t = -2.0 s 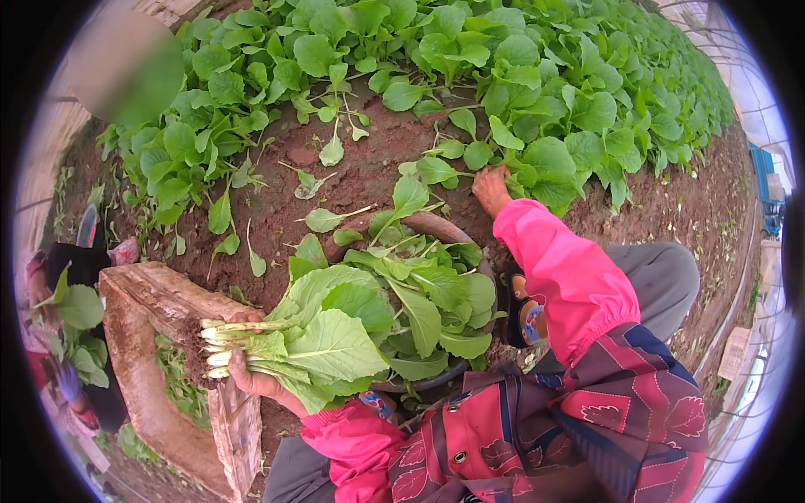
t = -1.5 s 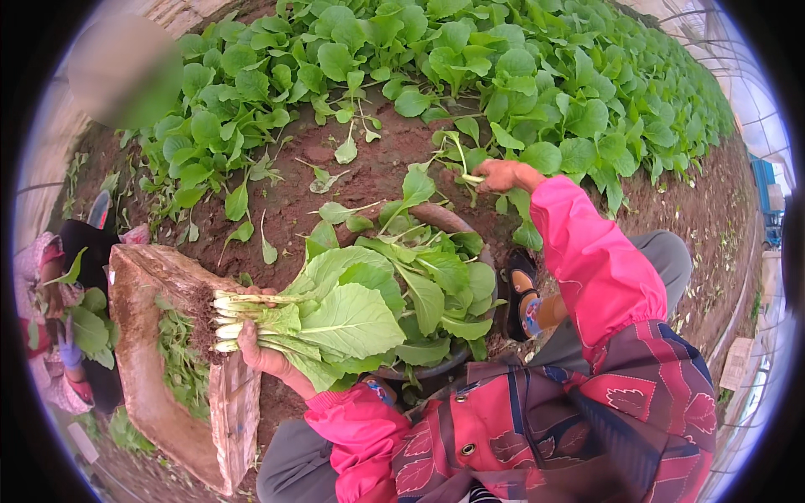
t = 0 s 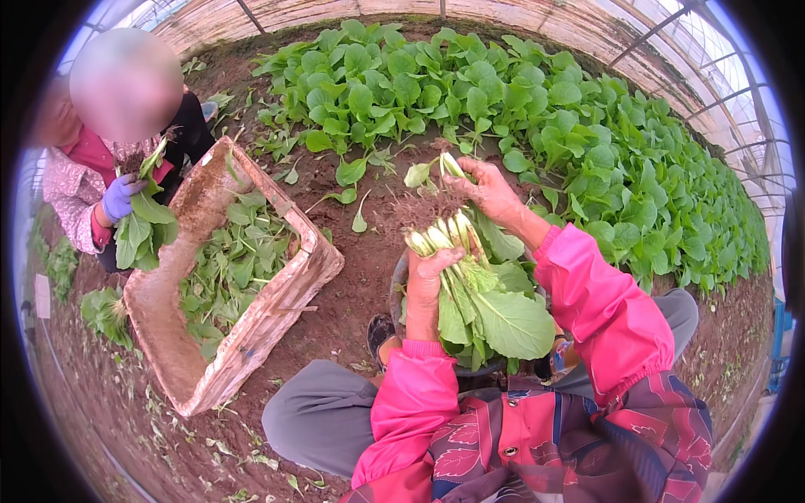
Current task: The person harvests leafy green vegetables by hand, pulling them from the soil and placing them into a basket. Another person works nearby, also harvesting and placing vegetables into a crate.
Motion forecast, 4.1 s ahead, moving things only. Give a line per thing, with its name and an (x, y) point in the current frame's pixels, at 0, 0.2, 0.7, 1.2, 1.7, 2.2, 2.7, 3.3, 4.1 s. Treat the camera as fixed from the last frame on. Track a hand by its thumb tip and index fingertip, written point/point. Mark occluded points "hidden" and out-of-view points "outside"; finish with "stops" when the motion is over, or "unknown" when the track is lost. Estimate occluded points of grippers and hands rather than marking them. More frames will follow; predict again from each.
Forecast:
bunch of leafy greens with roots: (472, 279) (473, 282) (475, 286) (479, 285) (454, 276) (447, 279) (449, 281) (443, 285) (419, 263)
leafy green plant: (475, 201) (455, 187) (471, 185) (466, 185) (496, 229) (487, 244) (461, 240) hidden hidden
left hand: (452, 251)/(452, 225) (461, 255)/(465, 232) (472, 261)/(474, 236) (473, 260)/(471, 234) (428, 250)/(427, 225) (420, 252)/(421, 225) (419, 258)/(428, 226) (419, 253)/(407, 225) (380, 237)/(379, 207)
right hand: (448, 180)/(442, 172) (441, 177)/(433, 172) (469, 108)/(453, 110) (477, 178)/(452, 168) (450, 215)/(443, 196) (431, 231)/(424, 214) (435, 219)/(427, 216) (420, 231)/(407, 208) (540, 247)/(542, 244)

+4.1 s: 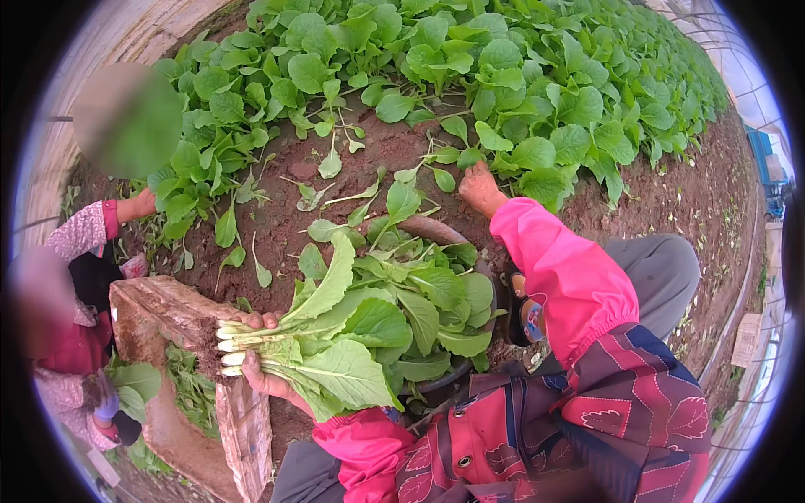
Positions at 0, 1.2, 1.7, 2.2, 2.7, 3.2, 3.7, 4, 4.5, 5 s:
bunch of leafy greens with roots: (308, 350) (308, 381) (373, 359) (367, 368) (359, 362) (355, 350) (341, 346) (295, 352) (301, 344) (304, 344)
leafy green plant: (503, 176) (390, 207) (302, 266) (296, 276) (278, 277) (336, 309) (326, 326) hidden hidden hidden
left hand: (252, 357)/(236, 314) (260, 384)/(238, 341) (346, 339)/(345, 304) (335, 350)/(331, 319) (319, 343)/(318, 306) (305, 329)/(284, 305) (290, 341)/(275, 311) (252, 363)/(227, 324) (251, 354)/(228, 319) (253, 356)/(230, 320)
right hand: (470, 189)/(472, 184) (353, 208)/(352, 206) (253, 252)/(256, 243) (219, 131)/(221, 148) (259, 282)/(248, 264) (320, 321)/(289, 309) (335, 359)/(304, 338) (374, 176)/(364, 156) (430, 197)/(422, 195) (433, 196)/(431, 192)

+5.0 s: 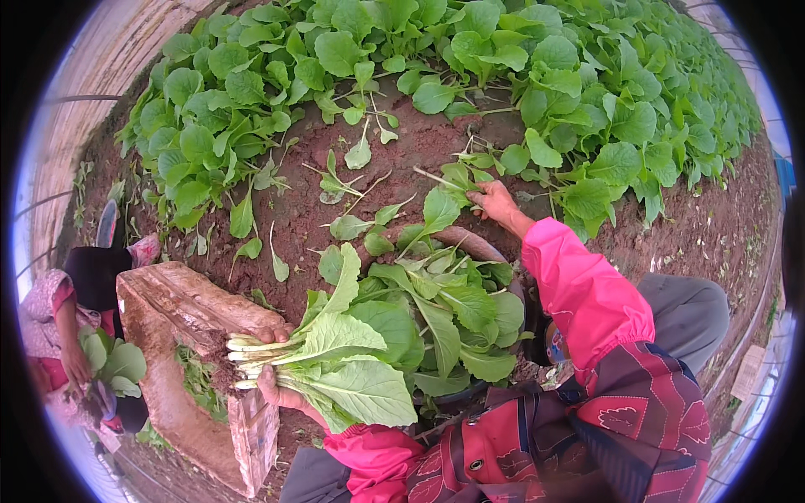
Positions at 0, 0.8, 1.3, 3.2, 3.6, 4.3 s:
bunch of leafy greens with roots: (322, 358) (289, 374) (284, 385) (298, 372) (300, 378) (347, 381)
leafy green plant: hidden hidden hidden (588, 191) (581, 203) (482, 197)
small green seedling: hidden (461, 170) (397, 238) hidden hidden hidden
left hand: (267, 370)/(243, 327) (235, 404)/(206, 358) (230, 414)/(198, 374) (234, 398)/(204, 353) (237, 401)/(208, 354) (289, 390)/(260, 328)
right hand: (469, 195)/(467, 190) (463, 164)/(470, 156) (422, 201)/(416, 195) (550, 194)/(554, 186) (545, 206)/(545, 205) (456, 172)/(438, 150)

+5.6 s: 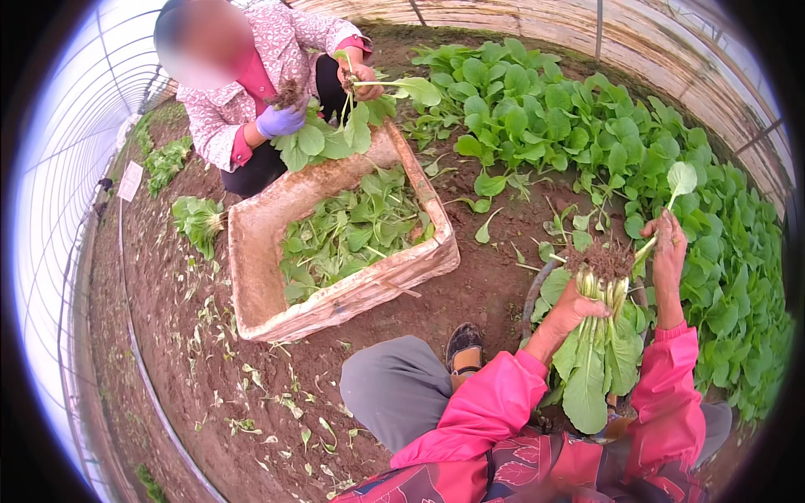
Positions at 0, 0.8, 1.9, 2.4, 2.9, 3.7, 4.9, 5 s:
bunch of leafy greens with roots: (595, 333) (560, 322) (567, 310) (569, 312) (569, 307) (528, 283) (544, 286) (534, 290)
leafy green plant: (635, 270) (580, 251) (596, 276) (599, 287) (590, 289) hidden hidden hidden
left hand: (604, 312)/(614, 276) (553, 288)/(568, 270) (566, 273)/(559, 249) (561, 273)/(557, 253) (556, 281)/(558, 254) (497, 253)/(501, 223) (518, 246)/(526, 223) (508, 257)/(507, 226)
right hand: (663, 215)/(652, 226) (608, 248)/(599, 230) (571, 267)/(568, 256) (571, 274)/(570, 249) (617, 237)/(610, 224) (678, 259)/(680, 250) (643, 346)/(641, 347) (646, 329)/(643, 332)

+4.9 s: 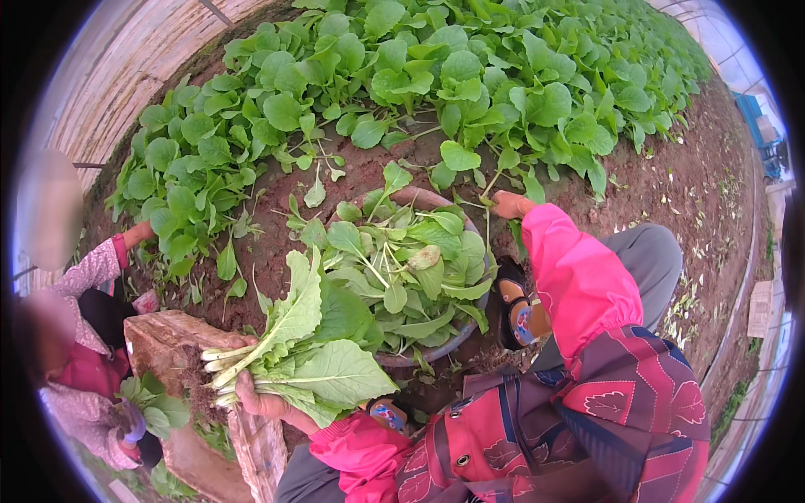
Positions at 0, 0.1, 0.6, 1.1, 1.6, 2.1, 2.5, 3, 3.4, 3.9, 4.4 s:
bunch of leafy greens with roots: (299, 358) (298, 370) (294, 373) (290, 382) (291, 377) (290, 380) (298, 375) (386, 353) (394, 360) (392, 360) (379, 367)
handful of leafy green plants: (509, 199) (492, 199) (416, 218) (420, 222) (412, 224) (409, 228) (419, 201) (354, 241) (369, 255) (334, 294) (342, 281)
left hand: (242, 375)/(231, 342) (246, 390)/(226, 358) (245, 391)/(230, 356) (246, 397)/(228, 366) (250, 391)/(234, 361) (248, 395)/(232, 364) (257, 390)/(243, 357) (356, 339)/(353, 306) (361, 343)/(362, 311) (358, 342)/(345, 312) (345, 357)/(340, 319)
right hand: (490, 207)/(491, 206) (473, 201)/(475, 201) (395, 225)/(387, 208) (417, 219)/(401, 210) (405, 223)/(399, 216) (384, 239)/(383, 226) (390, 204)/(378, 191) (299, 225)/(298, 216) (325, 235)/(321, 229) (292, 286)/(288, 285) (277, 185)/(257, 187)

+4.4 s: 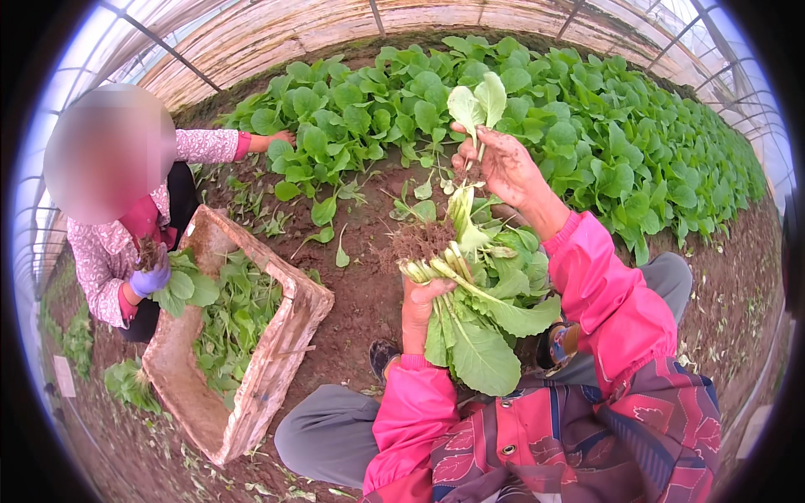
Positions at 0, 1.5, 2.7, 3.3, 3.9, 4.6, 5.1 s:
bunch of leafy greens with roots: (463, 306) (458, 301) (453, 307) (456, 305) (452, 302) (459, 294) (453, 285)
handful of leafy green plants: (468, 224) (462, 222) (461, 228) (466, 227) (456, 223) (485, 215) (468, 250)
left hand: (442, 285)/(448, 257) (442, 277)/(440, 251) (434, 281)/(441, 258) (442, 282)/(445, 252) (433, 279)/(440, 254) (428, 270)/(430, 236) (429, 257)/(418, 238)
right hand: (482, 129)/(460, 128) (471, 167)/(473, 160) (480, 202)/(476, 199) (492, 198)/(483, 192) (473, 210)/(469, 210) (452, 218)/(450, 204) (427, 248)/(430, 239)

